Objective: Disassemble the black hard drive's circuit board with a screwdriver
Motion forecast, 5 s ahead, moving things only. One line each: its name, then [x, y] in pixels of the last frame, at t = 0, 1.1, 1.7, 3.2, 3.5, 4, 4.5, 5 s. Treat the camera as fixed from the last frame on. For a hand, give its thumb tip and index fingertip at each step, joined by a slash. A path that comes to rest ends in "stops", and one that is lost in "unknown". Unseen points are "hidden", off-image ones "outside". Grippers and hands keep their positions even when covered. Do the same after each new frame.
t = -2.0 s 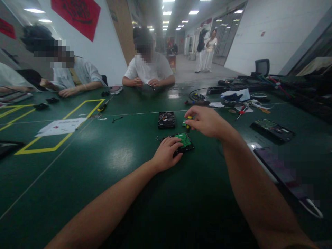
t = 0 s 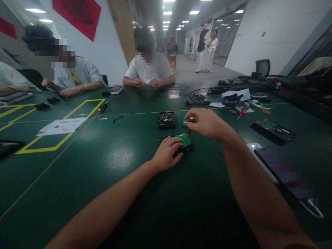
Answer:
yellow and black screwdriver: [190, 127] [189, 127] [188, 127] [202, 114] [201, 114] [202, 128] [203, 143] [201, 145]
left hand: [181, 154]/[185, 145] [181, 154]/[185, 146] [181, 154]/[185, 145] [156, 140]/[157, 135] [158, 138]/[159, 136] [160, 138]/[161, 138] [157, 137]/[159, 132] [158, 137]/[158, 138]
right hand: [189, 123]/[185, 121] [191, 123]/[186, 118] [188, 122]/[184, 119] [195, 95]/[194, 92] [194, 95]/[194, 93] [196, 113]/[195, 115] [198, 129]/[197, 130] [197, 128]/[195, 130]

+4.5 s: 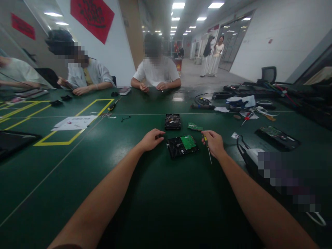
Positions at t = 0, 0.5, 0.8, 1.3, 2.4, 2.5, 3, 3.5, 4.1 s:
yellow and black screwdriver: [207, 147] [206, 148] [206, 148] [206, 147] [210, 160] [210, 161] [209, 161] [209, 160] [210, 156]
left hand: [163, 138]/[165, 134] [164, 138]/[164, 139] [160, 137]/[160, 139] [156, 136]/[156, 137] [193, 139]/[194, 139] [193, 138]/[193, 138] [194, 138]/[195, 137] [194, 137]/[197, 137] [192, 135]/[195, 131]
right hand: [203, 132]/[202, 133] [202, 132]/[200, 133] [204, 130]/[204, 132] [205, 134]/[201, 130] [196, 141]/[195, 138] [194, 142]/[194, 140] [194, 141]/[194, 139] [195, 140]/[195, 140] [200, 136]/[201, 136]

